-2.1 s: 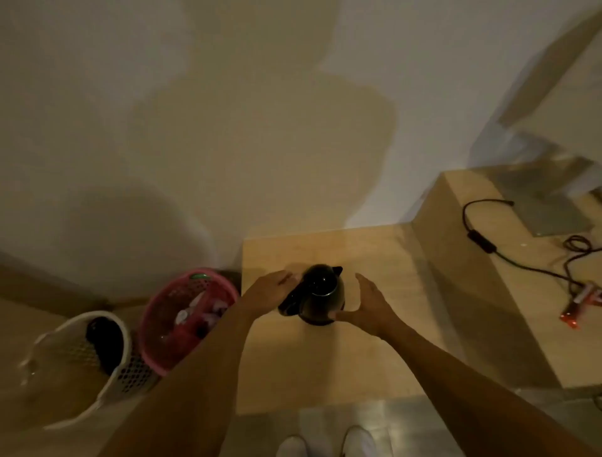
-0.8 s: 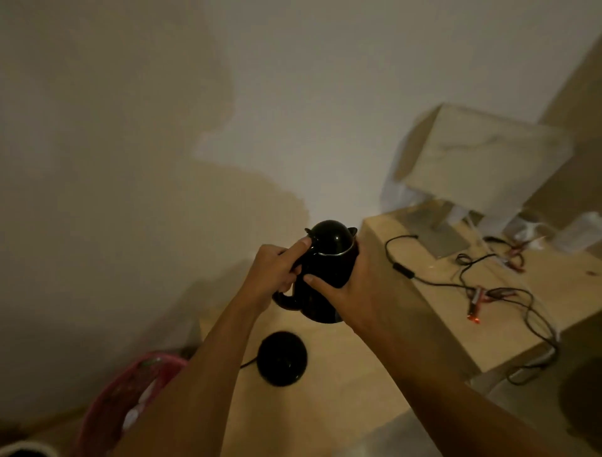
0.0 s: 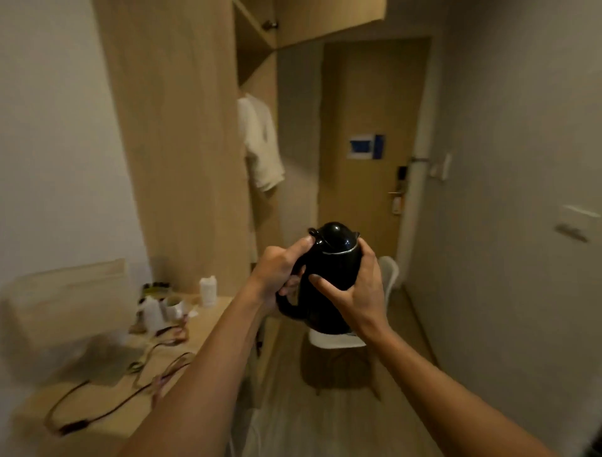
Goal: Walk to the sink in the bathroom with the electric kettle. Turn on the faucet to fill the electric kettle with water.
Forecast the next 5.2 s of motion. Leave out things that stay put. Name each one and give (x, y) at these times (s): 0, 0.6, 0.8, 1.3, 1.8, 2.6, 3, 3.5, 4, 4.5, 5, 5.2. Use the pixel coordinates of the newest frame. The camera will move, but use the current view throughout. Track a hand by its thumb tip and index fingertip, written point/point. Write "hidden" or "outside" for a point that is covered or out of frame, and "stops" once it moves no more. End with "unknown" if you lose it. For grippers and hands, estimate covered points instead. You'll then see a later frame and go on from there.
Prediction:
black electric kettle: (329, 280) outside outside outside outside outside outside outside outside outside outside outside
left hand: (312, 237)/(303, 271) outside outside outside outside outside outside outside outside outside outside outside
right hand: (312, 276)/(353, 236) outside outside outside outside unknown

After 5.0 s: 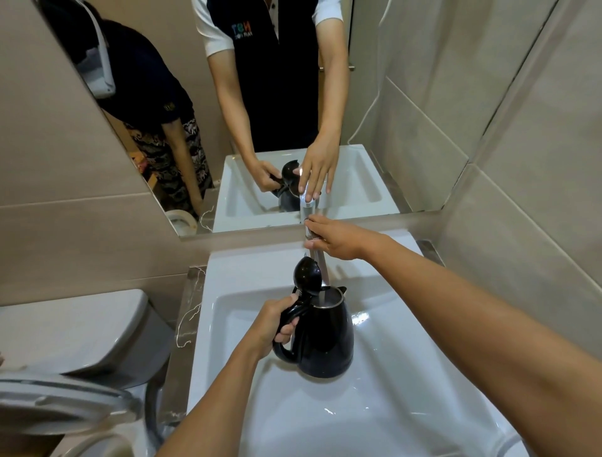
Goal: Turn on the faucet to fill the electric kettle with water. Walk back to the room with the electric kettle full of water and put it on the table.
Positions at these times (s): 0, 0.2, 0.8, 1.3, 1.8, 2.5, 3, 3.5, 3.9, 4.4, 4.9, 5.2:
black electric kettle: (323, 332) (323, 332) (320, 335) (316, 341) (316, 357) (264, 443) outside hidden hidden hidden hidden hidden
chrome faucet lever: (313, 233) (313, 233) (313, 233) (317, 245) (318, 244) (318, 244) (318, 244) (318, 244) hidden hidden hidden hidden
left hand: (296, 296)/(296, 323) (297, 297)/(297, 323) (295, 299)/(295, 324) (290, 303)/(289, 330) (286, 317)/(287, 349) (230, 382)/(219, 437) outside unknown
right hand: (310, 242)/(312, 226) (311, 242)/(312, 227) (309, 242)/(309, 218) (315, 260)/(313, 228) (316, 366)/(327, 320) outside/(297, 348) outside/(196, 389) unknown

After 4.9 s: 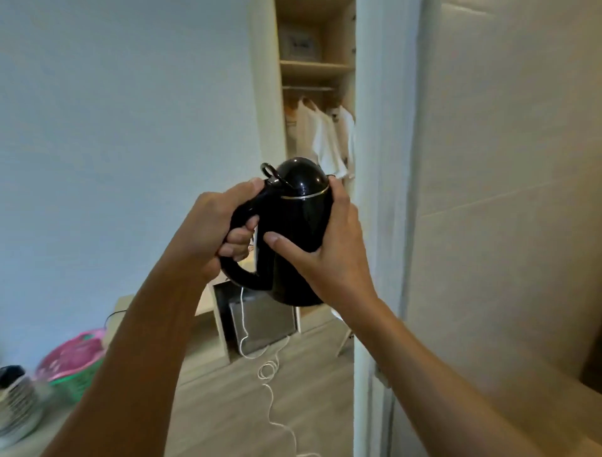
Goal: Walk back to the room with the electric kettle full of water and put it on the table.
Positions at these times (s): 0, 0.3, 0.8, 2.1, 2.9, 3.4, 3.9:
black electric kettle: (293, 236) (217, 254) (161, 252) (129, 239) (141, 282) stops
left hand: (261, 180)/(251, 222) (189, 219)/(184, 246) (141, 232)/(140, 249) (121, 233)/(118, 240) (136, 278)/(133, 285) (134, 283)/(128, 287) (134, 284)/(130, 290)
right hand: (268, 237)/(326, 175) (197, 257)/(238, 209) (148, 254)/(175, 225) (122, 243)/(136, 232) (135, 287)/(149, 277) (134, 290)/(146, 278) (134, 293)/(149, 280)

